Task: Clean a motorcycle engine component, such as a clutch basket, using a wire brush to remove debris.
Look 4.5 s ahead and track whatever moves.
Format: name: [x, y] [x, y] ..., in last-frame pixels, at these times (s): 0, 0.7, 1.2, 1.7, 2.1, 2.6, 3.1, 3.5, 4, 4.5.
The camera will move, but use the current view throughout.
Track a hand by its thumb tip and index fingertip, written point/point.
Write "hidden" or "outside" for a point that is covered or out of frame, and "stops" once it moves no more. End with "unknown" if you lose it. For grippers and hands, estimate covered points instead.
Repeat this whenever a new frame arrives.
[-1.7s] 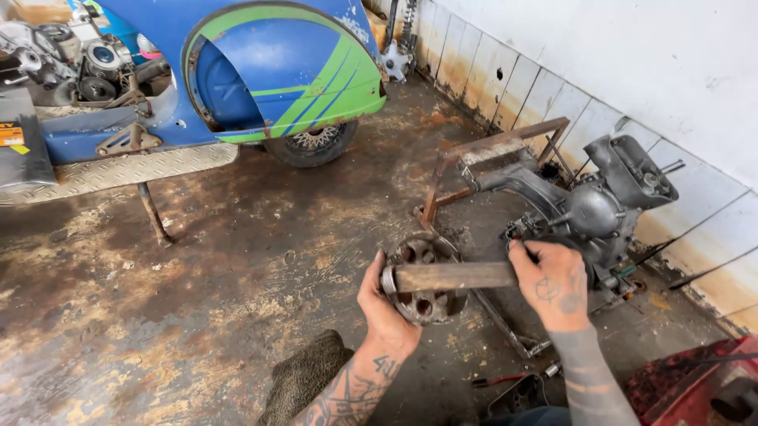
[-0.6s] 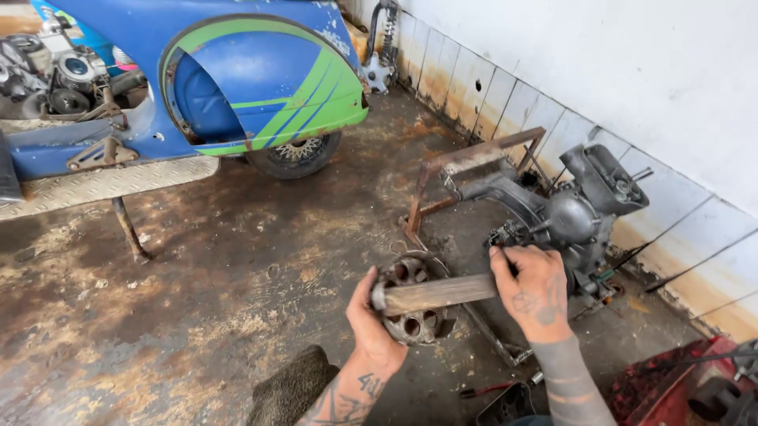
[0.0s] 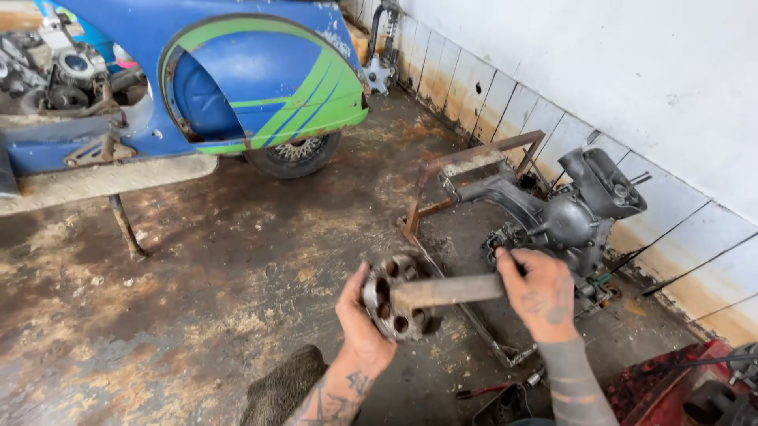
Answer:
round perforated metal clutch basket: [402, 297] [409, 296] [411, 299] [410, 305] [393, 289] [394, 291] [404, 292] [388, 291] stops
wooden-handled wire brush: [464, 290] [483, 279] [491, 294] [477, 306] [487, 277] [457, 293] [455, 287] [446, 299] [425, 293] [430, 293]
left hand: [365, 266]/[397, 264] [372, 267]/[401, 264] [378, 264]/[402, 269] [382, 262]/[422, 264] [353, 254]/[380, 254] [362, 250]/[384, 252] [368, 263]/[385, 262] [356, 249]/[384, 249] [348, 252]/[375, 252] [350, 254]/[370, 255]
right hand: [503, 252]/[513, 283] [513, 246]/[524, 266] [520, 249]/[529, 268] [505, 253]/[519, 283] [527, 245]/[533, 280] [495, 253]/[499, 285] [492, 251]/[489, 288] [486, 261]/[497, 295] [469, 258]/[487, 296] [473, 261]/[486, 294]

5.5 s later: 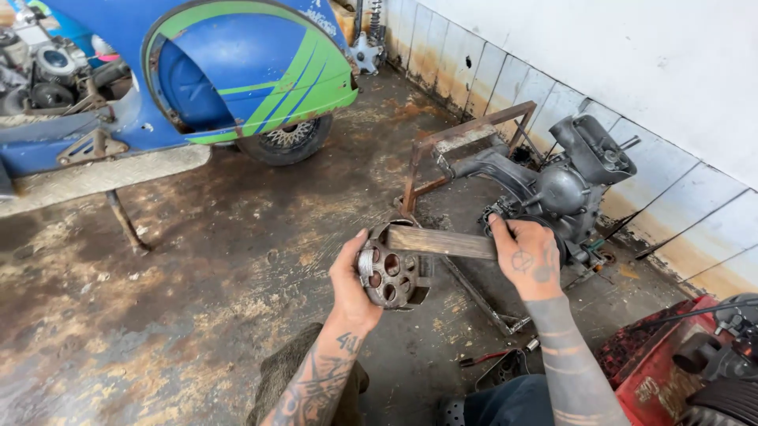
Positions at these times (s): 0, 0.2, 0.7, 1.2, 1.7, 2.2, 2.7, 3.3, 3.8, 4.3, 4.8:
round perforated metal clutch basket: [394, 267] [382, 259] [400, 281] [402, 286] [417, 286] [417, 284] [412, 286] [422, 280] [412, 278] [419, 274] [423, 272]
wooden-handled wire brush: [456, 245] [444, 266] [544, 196] [455, 200] [447, 202] [443, 202] [435, 209] [465, 196] [455, 204] [476, 191] [490, 185]
left hand: [360, 233]/[383, 232] [347, 227]/[370, 224] [369, 237]/[392, 243] [370, 237]/[392, 240] [390, 245]/[404, 240] [401, 258]/[407, 247] [396, 255]/[404, 247] [392, 260]/[403, 237] [389, 248]/[394, 239] [397, 252]/[404, 229] [399, 263]/[406, 229]
right hand: [496, 216]/[502, 251] [480, 234]/[487, 267] [563, 213]/[480, 225] [437, 261]/[448, 272] [435, 250]/[445, 272] [442, 254]/[448, 267] [435, 261]/[439, 269] [449, 247]/[455, 266] [437, 251]/[447, 266] [451, 245]/[457, 263] [458, 239]/[466, 263]

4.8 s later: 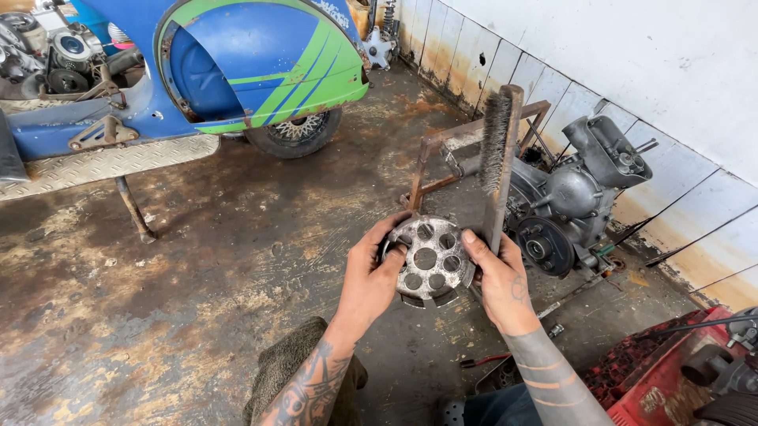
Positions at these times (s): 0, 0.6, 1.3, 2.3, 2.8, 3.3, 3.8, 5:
round perforated metal clutch basket: [426, 259] [429, 222] [406, 237] [419, 241] [420, 245] [433, 236] [423, 234] [372, 216]
wooden-handled wire brush: [500, 172] [527, 193] [503, 176] [511, 182] [511, 183] [532, 183] [529, 181] [415, 223]
left hand: [402, 249]/[411, 214] [398, 240]/[403, 202] [383, 227]/[385, 213] [392, 232]/[390, 206] [400, 239]/[391, 207] [424, 254]/[388, 198] [449, 276]/[391, 191] [312, 221]/[379, 201]
right hand: [464, 227]/[471, 251] [488, 221]/[486, 240] [469, 227]/[466, 237] [465, 231]/[462, 224] [464, 236]/[459, 223] [484, 226]/[484, 218] [473, 234]/[464, 218] [444, 259]/[450, 242]

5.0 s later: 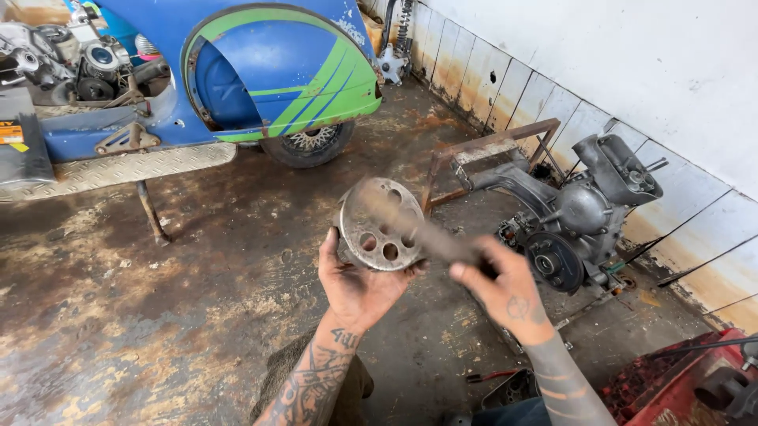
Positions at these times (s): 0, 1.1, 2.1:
round perforated metal clutch basket: [383, 225] [390, 242] [391, 239]
wooden-handled wire brush: [424, 233] [409, 261] [396, 269]
left hand: [325, 227]/[390, 211] [323, 248]/[376, 258] [338, 231]/[389, 219]
right hand: [451, 269]/[458, 253] [444, 287]/[447, 246] [427, 291]/[439, 270]

